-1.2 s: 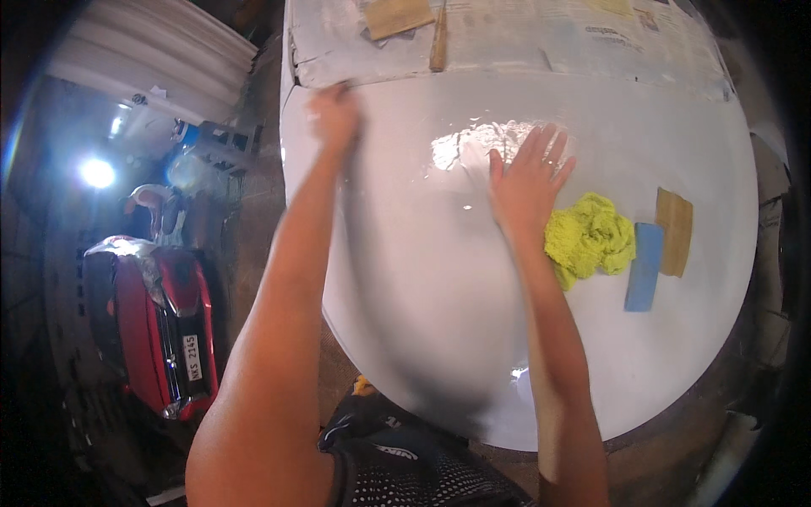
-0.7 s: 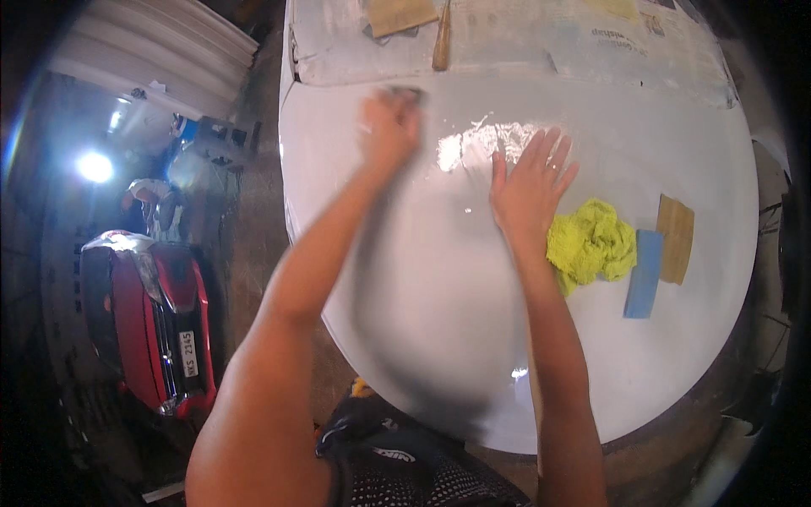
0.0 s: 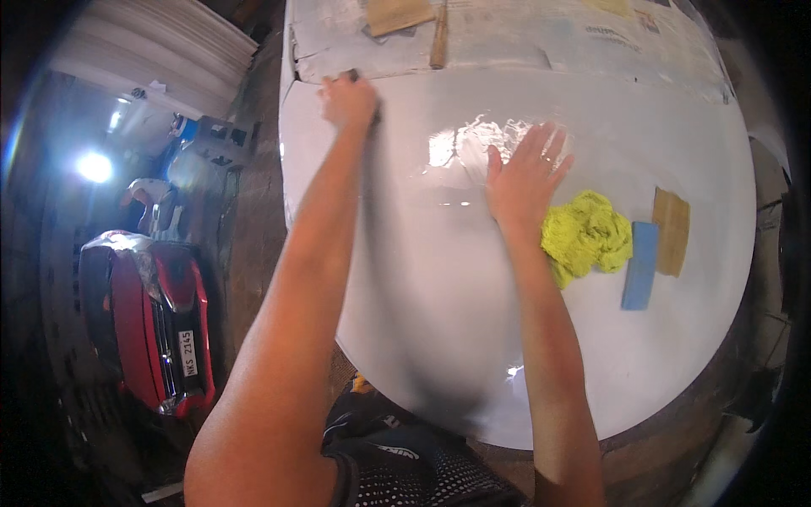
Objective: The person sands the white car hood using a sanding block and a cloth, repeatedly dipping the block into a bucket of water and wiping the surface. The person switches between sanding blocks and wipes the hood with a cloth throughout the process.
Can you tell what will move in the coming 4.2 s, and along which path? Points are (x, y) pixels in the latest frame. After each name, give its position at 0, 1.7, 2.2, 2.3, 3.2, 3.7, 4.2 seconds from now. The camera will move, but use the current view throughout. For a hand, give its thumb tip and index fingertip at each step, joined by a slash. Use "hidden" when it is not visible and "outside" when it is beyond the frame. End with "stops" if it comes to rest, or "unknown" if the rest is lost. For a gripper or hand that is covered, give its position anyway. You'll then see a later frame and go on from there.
dark sanding block: (356, 86) (335, 92) (370, 85) (358, 89) (322, 85) (338, 85) (391, 88)
black and tan sandpaper sheet: (359, 84) (339, 89) (375, 83) (362, 88) (326, 83) (343, 82) (397, 86)
left hand: (397, 89)/(387, 80) (363, 104)/(355, 93) (371, 96)/(365, 85) (358, 96)/(350, 85) (356, 91)/(351, 81) (359, 90)/(354, 80) (384, 94)/(378, 81)

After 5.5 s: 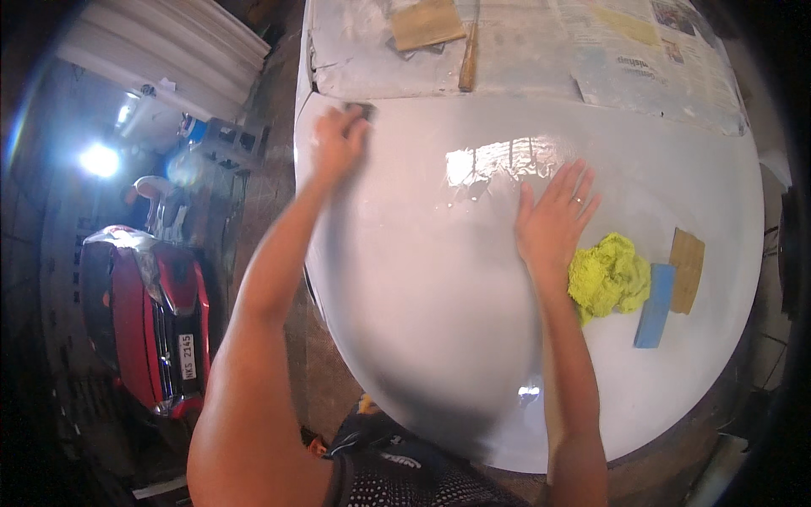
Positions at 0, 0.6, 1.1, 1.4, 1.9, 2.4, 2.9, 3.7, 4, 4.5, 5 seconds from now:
dark sanding block: (357, 114) (317, 108) (369, 107) (341, 110) (430, 271) (324, 197) (333, 97) (397, 94) (490, 203) (429, 236) (377, 324)
black and tan sandpaper sheet: (364, 112) (321, 106) (373, 104) (345, 106) (477, 269) (376, 242) (473, 325) (513, 389) (516, 412) (528, 399) (488, 369)
left hand: (353, 117)/(347, 105) (351, 114)/(343, 104) (395, 118)/(393, 106) (355, 114)/(346, 104) (457, 314)/(465, 258) (361, 231)/(371, 189) (361, 126)/(350, 112) (421, 126)/(413, 115) (500, 226)/(503, 206) (450, 246)/(452, 226) (399, 314)/(398, 280)

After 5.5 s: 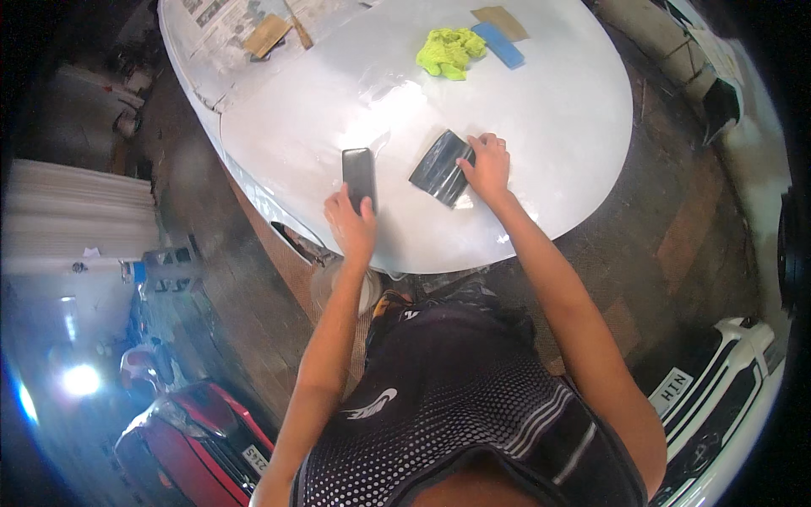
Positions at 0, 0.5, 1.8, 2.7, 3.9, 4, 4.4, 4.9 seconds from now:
black and tan sandpaper sheet: (444, 167) (444, 217) (453, 251) (464, 247) (428, 230) (432, 222) (497, 159) (468, 154)
left hand: (367, 201)/(344, 183) (430, 216)/(415, 186) (437, 222)/(445, 222) (436, 213)/(449, 220) (411, 218)/(418, 218) (416, 210)/(423, 210) (400, 163)/(404, 164) (428, 204)/(403, 191)
right hand: (463, 161)/(470, 139) (456, 205)/(460, 188) (453, 212)/(452, 202) (460, 212)/(460, 209) (409, 228)/(423, 210) (423, 217)/(433, 203) (531, 164)/(537, 154) (490, 181)/(489, 162)

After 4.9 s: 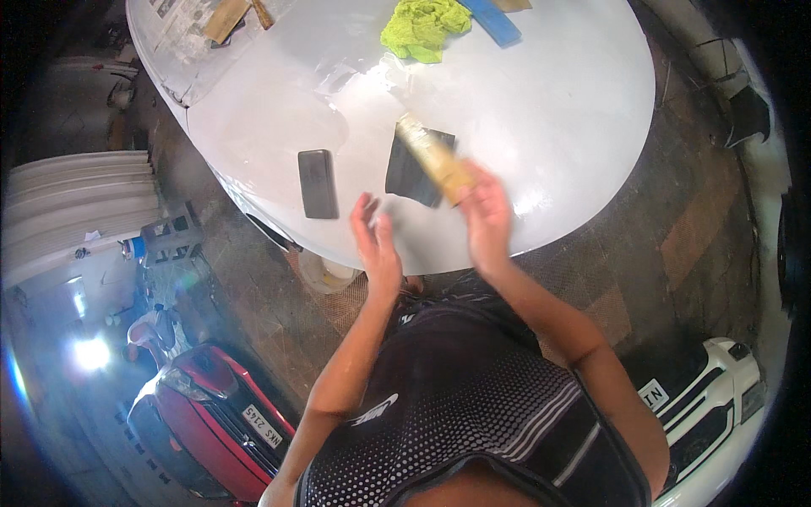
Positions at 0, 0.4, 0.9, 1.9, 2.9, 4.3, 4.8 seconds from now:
dark sanding block: (318, 184) (318, 184) (318, 184) (318, 184) (318, 184) (358, 162) (405, 196)
black and tan sandpaper sheet: (433, 158) (422, 159) (451, 166) (380, 244) (387, 221) (437, 197) (440, 191)
black and tan sandpaper sheet: (413, 171) (351, 214) (352, 201) (324, 238) (336, 227) hidden hidden
left hand: (386, 215)/(362, 196) (331, 225)/(332, 216) (332, 233)/(329, 202) (298, 222)/(314, 204) (310, 209)/(321, 203) (381, 189)/(343, 158) (433, 224)/(401, 183)
right hand: (456, 194)/(461, 166) (435, 159)/(450, 157) (461, 154)/(452, 151) (369, 223)/(362, 211) (403, 199)/(389, 190) (443, 187)/(446, 171) (439, 190)/(431, 175)

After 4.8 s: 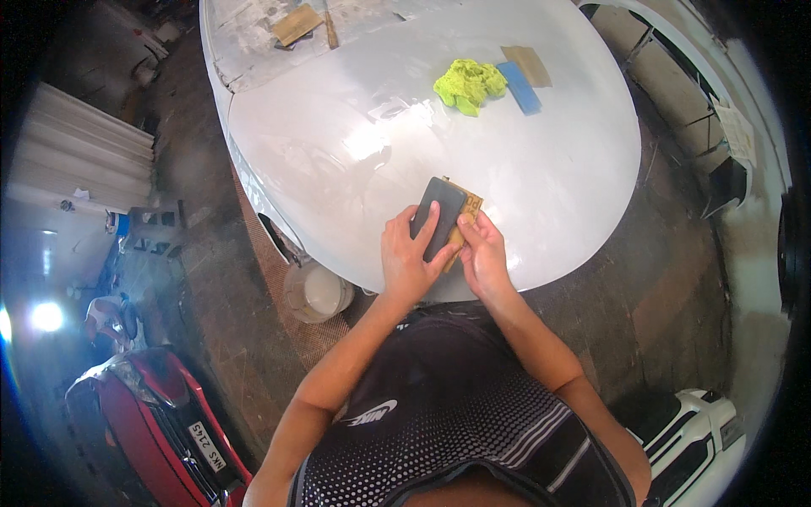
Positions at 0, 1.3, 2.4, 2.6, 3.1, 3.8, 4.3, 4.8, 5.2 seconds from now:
dark sanding block: (436, 215) (432, 237) (311, 316) (317, 307) (359, 299) (368, 257) (329, 304) (285, 253) (278, 322)
black and tan sandpaper sheet: (464, 218) (455, 223) (354, 307) (360, 300) (386, 279) (369, 248) (337, 302) (303, 254) (291, 323)
yellow-green cloth: (469, 85) (469, 85) (469, 85) (469, 85) (469, 85) (469, 85) (474, 73) (416, 120) (435, 117)
left hand: (453, 246)/(436, 203) (409, 235)/(402, 218) (315, 304)/(313, 274) (318, 299)/(314, 270) (323, 263)/(346, 251) (385, 276)/(344, 252) (333, 306)/(317, 291) (281, 253)/(291, 241) (273, 323)/(282, 318)
right hand: (465, 216)/(457, 204) (442, 230)/(439, 209) (356, 286)/(347, 277) (356, 284)/(350, 275) (372, 284)/(370, 255) (396, 226)/(405, 207) (443, 81)/(464, 59) (394, 137)/(407, 108) (415, 130)/(423, 113)

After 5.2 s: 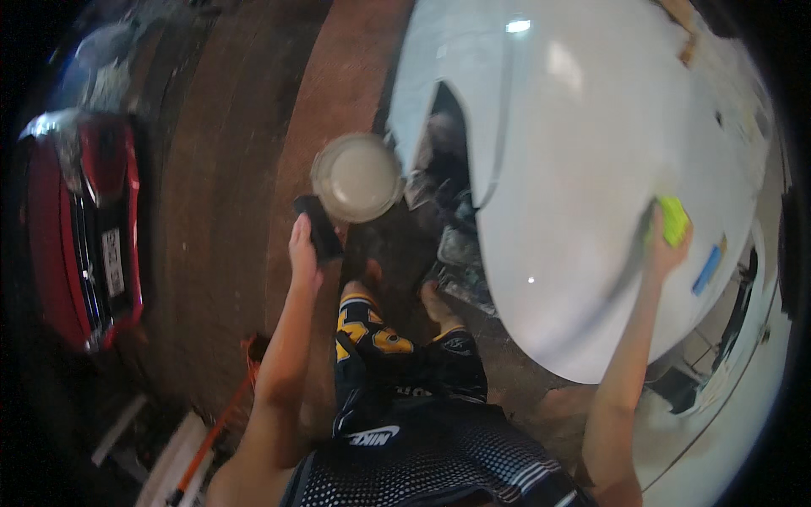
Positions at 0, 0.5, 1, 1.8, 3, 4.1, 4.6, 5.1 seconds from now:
dark sanding block: (318, 228) (349, 180) (332, 190) (605, 161) (593, 4) (595, 223) (613, 148) (620, 45)
black and tan sandpaper sheet: (324, 228) (350, 177) (334, 185) (613, 166) (601, 7) (602, 227) (620, 150) (627, 47)
yellow-green cloth: (670, 221) (378, 196) (357, 200) (662, 218) (666, 244) (665, 253) (666, 255) (667, 248)
left hand: (301, 218)/(313, 210) (348, 181)/(341, 180) (344, 183)/(340, 180) (588, 181)/(607, 161) (601, 27)/(595, 6) (605, 176)/(608, 160) (610, 137)/(617, 127) (619, 81)/(621, 68)
right hand: (652, 207)/(667, 203) (361, 198)/(377, 185) (353, 202)/(357, 196) (649, 213)/(673, 213) (653, 239)/(680, 237) stops

